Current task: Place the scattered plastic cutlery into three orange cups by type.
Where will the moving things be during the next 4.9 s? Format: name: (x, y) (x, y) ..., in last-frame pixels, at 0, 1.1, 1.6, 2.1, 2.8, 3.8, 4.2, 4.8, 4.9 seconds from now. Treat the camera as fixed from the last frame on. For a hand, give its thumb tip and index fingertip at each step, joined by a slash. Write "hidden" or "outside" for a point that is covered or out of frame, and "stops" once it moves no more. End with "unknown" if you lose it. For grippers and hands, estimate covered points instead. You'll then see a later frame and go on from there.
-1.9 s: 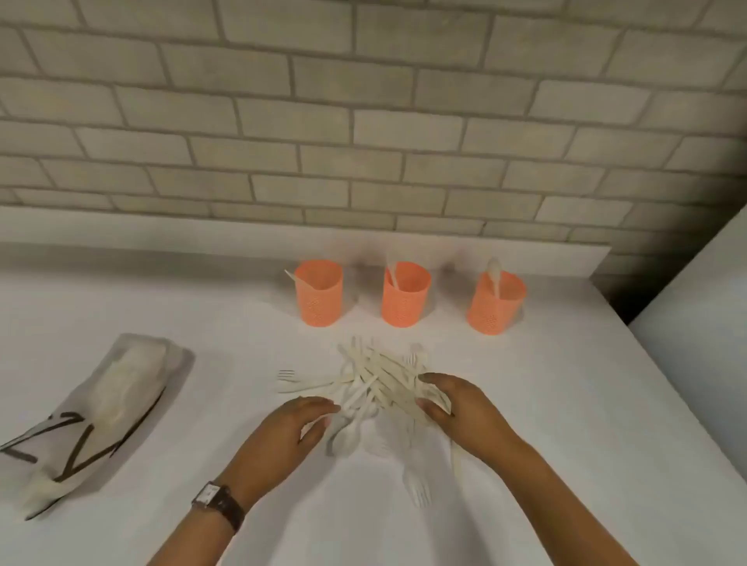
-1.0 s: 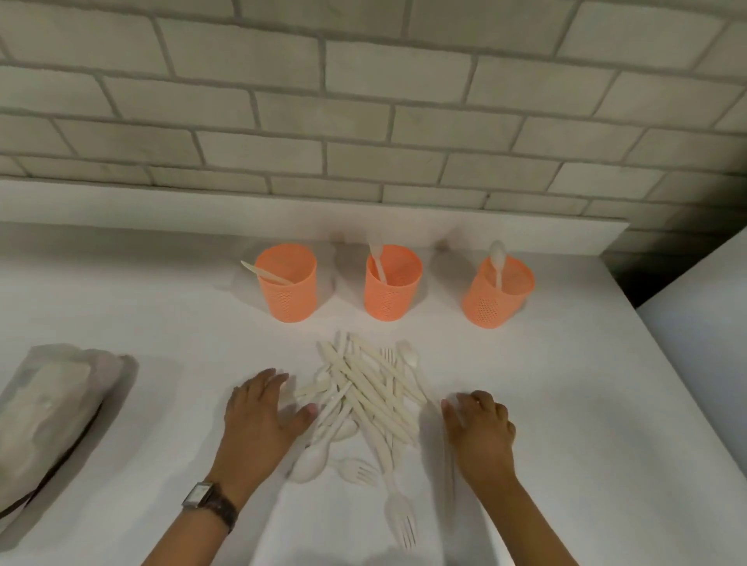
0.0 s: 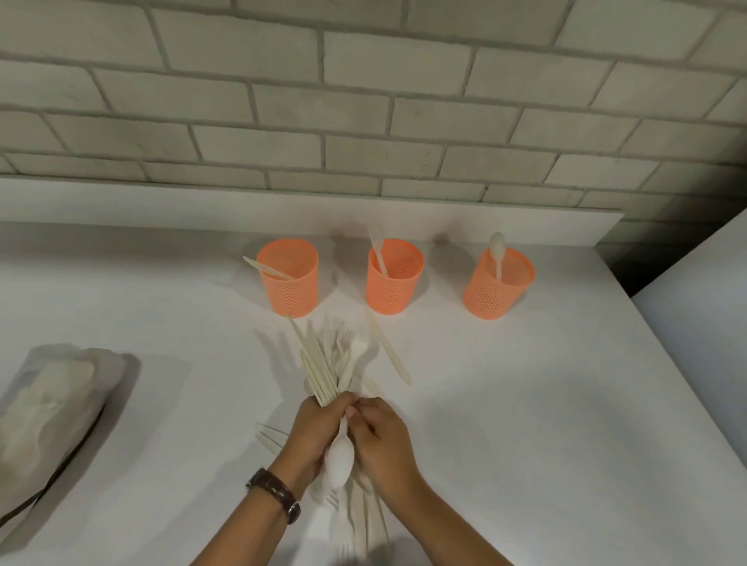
large bunch of white plastic cutlery: (333, 391) (204, 367) (183, 388) (199, 379) (145, 403) (88, 414) (66, 433) (109, 415) (114, 415)
small bunch of white plastic cutlery: hidden (336, 484) (336, 484) (336, 484) (337, 470) (328, 456) (309, 453) (289, 364) (267, 357)
white plastic spoon: (341, 449) (247, 425) (230, 447) (242, 438) (188, 458) (145, 464) (127, 483) (162, 467) (166, 471)
pair of white plastic forks: hidden (195, 294) (167, 308) (187, 307) (116, 330) (55, 340) (23, 362) (80, 345) (86, 344)
left hand: (357, 397)/(361, 406) (241, 351)/(240, 339) (220, 369)/(219, 360) (236, 365)/(236, 352) (181, 382)/(178, 369) (131, 390)/(123, 367) (110, 406)/(96, 381) (152, 391)/(146, 387) (157, 391)/(154, 391)
right hand: (351, 407)/(336, 416) (350, 373)/(399, 340) (348, 376)/(355, 361) (383, 374)/(392, 360) (363, 461)/(359, 455) (339, 426)/(317, 439) (311, 430)/(289, 445) (321, 362)/(308, 351) (296, 351)/(290, 343)

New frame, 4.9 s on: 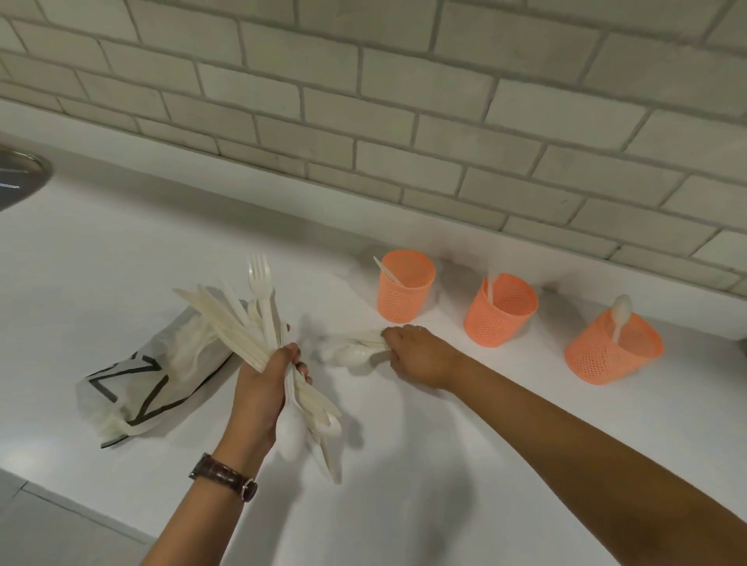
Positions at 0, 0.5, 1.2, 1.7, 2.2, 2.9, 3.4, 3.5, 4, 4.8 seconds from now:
large bunch of white plastic cutlery: (266, 355) (251, 359) (401, 342) (435, 328) (438, 330) (407, 327) (396, 325) (408, 326) (448, 331) (398, 322)
small bunch of white plastic cutlery: (364, 350) (361, 351) (560, 353) (686, 310) (694, 341) (615, 274) (590, 297) (608, 309) (686, 312) (586, 301)
white plastic spoon: (289, 414) (278, 419) (406, 408) (436, 395) (440, 393) (413, 391) (402, 390) (413, 391) (447, 399) (405, 390)
pair of white plastic forks: (263, 294) (248, 296) (422, 286) (461, 278) (461, 281) (426, 274) (411, 271) (424, 272) (470, 279) (414, 270)
left hand: (296, 347)/(298, 346) (284, 351)/(286, 346) (431, 348)/(440, 337) (465, 338)/(475, 325) (466, 339)/(477, 325) (436, 332)/(442, 328) (422, 332)/(429, 330) (435, 333)/(442, 326) (474, 340)/(486, 324) (426, 329)/(432, 330)
right hand: (396, 352)/(391, 343) (379, 356)/(386, 352) (529, 368)/(535, 374) (668, 319)/(670, 327) (684, 326)/(671, 328) (584, 266)/(601, 270) (567, 282)/(570, 282) (606, 277)/(605, 288) (672, 287)/(665, 291) (582, 275)/(566, 284)

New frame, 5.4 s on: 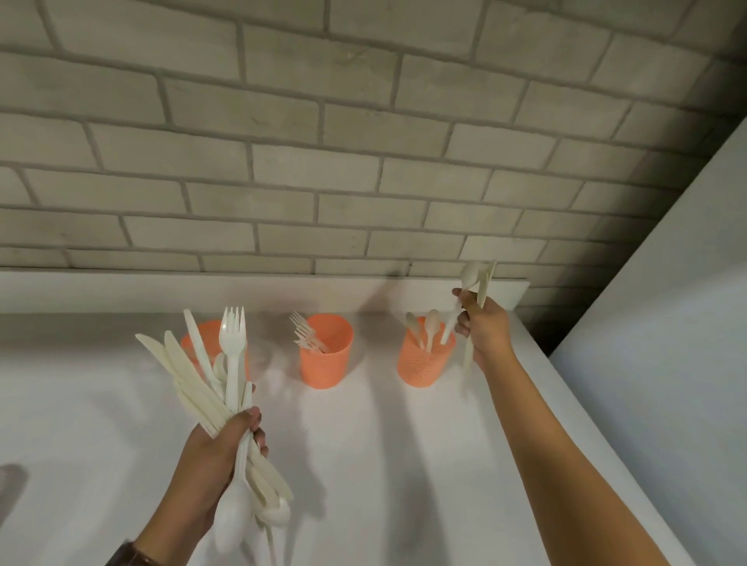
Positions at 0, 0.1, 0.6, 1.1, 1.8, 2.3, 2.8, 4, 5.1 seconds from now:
large bunch of white plastic cutlery: (218, 412) (217, 412) (207, 415) (153, 429) (87, 459) (173, 416) (205, 412) (166, 395) (106, 444)
small bunch of white plastic cutlery: (476, 303) (481, 299) (469, 319) (347, 305) (172, 346) hidden hidden hidden hidden
white plastic spoon: (236, 492) (234, 494) (225, 496) (179, 510) (124, 534) (199, 495) (313, 373) (416, 332) (416, 332)
white plastic knife: hidden hidden hidden (222, 552) outside outside (253, 564) (247, 495) (179, 342)
pair of white plastic forks: (232, 348) (231, 348) (219, 351) (156, 359) (67, 382) (182, 356) (216, 348) (149, 321) (118, 368)
left hand: (258, 409)/(265, 393) (254, 408)/(261, 394) (246, 412)/(252, 412) (197, 423)/(199, 410) (129, 441)/(136, 427) (219, 406)/(228, 423) (234, 388)/(242, 389) (181, 358)/(197, 354) (147, 419)/(160, 406)
right hand: (463, 295)/(452, 296) (462, 292)/(457, 298) (452, 311)/(446, 321) (344, 290)/(348, 291) (207, 347)/(205, 323) (217, 480)/(182, 476) (308, 373)/(297, 366) (238, 513)/(230, 496) (170, 346)/(170, 353)

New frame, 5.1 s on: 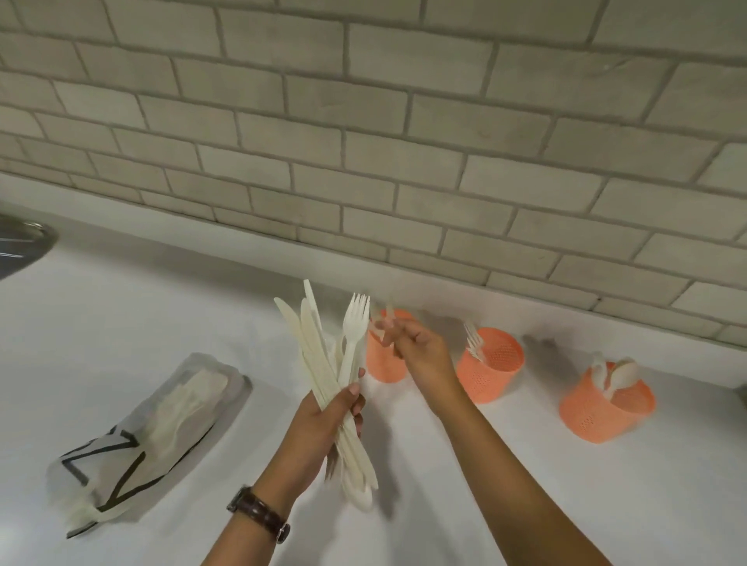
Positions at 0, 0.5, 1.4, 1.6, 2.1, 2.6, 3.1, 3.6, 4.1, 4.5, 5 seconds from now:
large bunch of white plastic cutlery: (330, 389) (392, 390) (383, 390) (385, 383) (401, 388) (348, 389) (306, 371) (340, 375) (333, 370) (330, 374) (249, 383)
pair of white plastic forks: (353, 333) (435, 349) (541, 286) (521, 313) (497, 338) hidden hidden hidden hidden hidden hidden
white plastic knife: hidden hidden (427, 354) (422, 342) (446, 357) (471, 327) (423, 291) (384, 318) hidden hidden hidden
white plastic knife: hidden hidden hidden hidden hidden (370, 379) (328, 356) (362, 360) (430, 304) (389, 323) hidden
small white plastic spoon: hidden hidden (346, 320) (347, 320) (365, 318) (310, 328) (262, 316) (295, 329) (283, 341) (296, 379) (312, 431)
white plastic fork: hidden hidden (408, 350) (408, 338) (429, 347) (375, 336) (320, 324) (359, 328) (348, 331) (354, 334) (273, 342)
left hand: (360, 380)/(368, 372) (425, 398)/(421, 399) (414, 398)/(414, 394) (414, 387)/(415, 377) (433, 394)/(431, 394) (378, 389)/(374, 392) (335, 367)/(328, 375) (363, 374)/(365, 379) (355, 368)/(360, 379) (347, 379)/(360, 376) (271, 385)/(285, 374)
right hand: (382, 325)/(378, 330) (422, 354)/(420, 360) (535, 290)/(535, 292) (520, 317)/(521, 320) (453, 346)/(454, 354) (505, 321)/(506, 324) (409, 320)/(405, 314) (377, 355)/(379, 355) (461, 283)/(469, 286) (404, 307)/(414, 295) (321, 430)/(336, 434)

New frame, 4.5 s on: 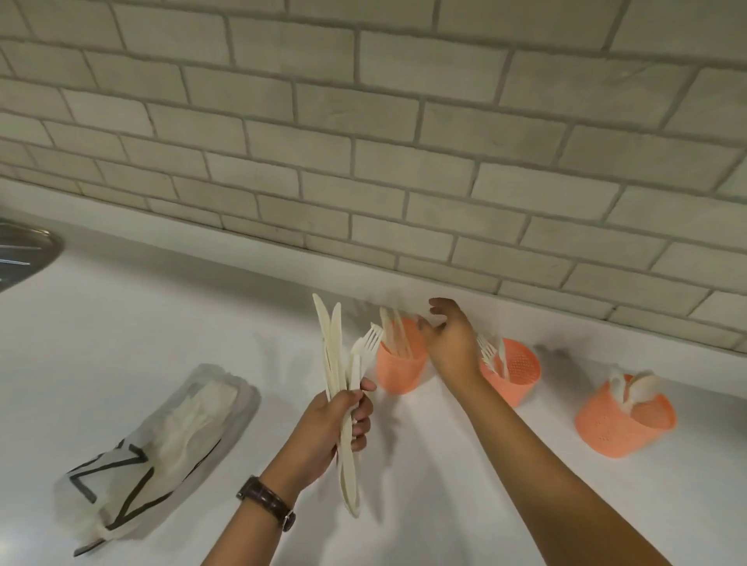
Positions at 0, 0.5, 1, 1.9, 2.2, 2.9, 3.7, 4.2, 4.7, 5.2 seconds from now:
large bunch of white plastic cutlery: (342, 389) (260, 398) (304, 412) (495, 416) (490, 412) (420, 402) (424, 406) (369, 406) (375, 412) (423, 409)
small white plastic spoon: (305, 392) (323, 446) (365, 424) (660, 398) (660, 398) hidden hidden hidden hidden hidden
white plastic fork: (368, 348) (285, 357) (329, 374) (539, 395) (541, 390) (577, 328) (518, 353) hidden hidden hidden
white plastic knife: hidden hidden hidden hidden hidden (449, 384) (459, 388) (444, 312) (411, 332) hidden
white plastic fork: hidden hidden hidden hidden hidden hidden hidden (382, 401) (391, 402) (474, 453)
left hand: (360, 394)/(374, 391) (282, 400)/(297, 390) (330, 415)/(342, 407) (521, 433)/(546, 424) (516, 429)/(539, 420) (446, 413)/(470, 408) (449, 414)/(475, 409) (391, 420)/(419, 402) (397, 422)/(424, 410) (451, 428)/(479, 423)
right hand: (416, 318)/(426, 306) (332, 444)/(347, 449) (375, 446)/(380, 450) (680, 397)/(693, 390) (571, 403)/(561, 411) (582, 317)/(594, 328) (464, 366)/(465, 379) (464, 281)/(466, 288) (410, 379)/(414, 373) (496, 445)/(487, 421)

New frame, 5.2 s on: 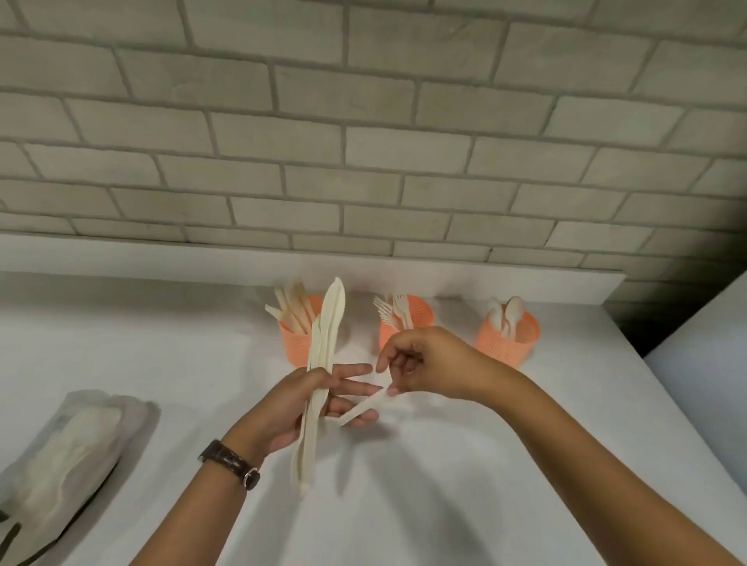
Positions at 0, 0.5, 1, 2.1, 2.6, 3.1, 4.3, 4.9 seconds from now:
large bunch of white plastic cutlery: (319, 376) (276, 344) (293, 366) (256, 410) (260, 402) (305, 366) (303, 283) (325, 310)
white plastic fork: (368, 403) (439, 303) (398, 310) hidden hidden hidden hidden hidden
white plastic knife: (330, 321) (266, 286) (299, 305) (338, 241) (294, 306) hidden hidden hidden
white plastic spoon: hidden hidden hidden hidden (257, 451) (295, 440) (479, 378) (539, 307)
left hand: (345, 386)/(374, 375) (305, 346)/(327, 330) (324, 368)/(350, 352) (256, 349)/(311, 361) (270, 373)/(289, 370) (313, 375)/(329, 364) (303, 275)/(301, 268) (347, 336)/(358, 331)
right hand: (387, 391)/(376, 371) (442, 334)/(440, 325) (421, 316)/(427, 307) (330, 238)/(336, 250) (313, 305)/(311, 291) (321, 405)/(301, 399) (466, 394)/(468, 394) (532, 317)/(533, 317)

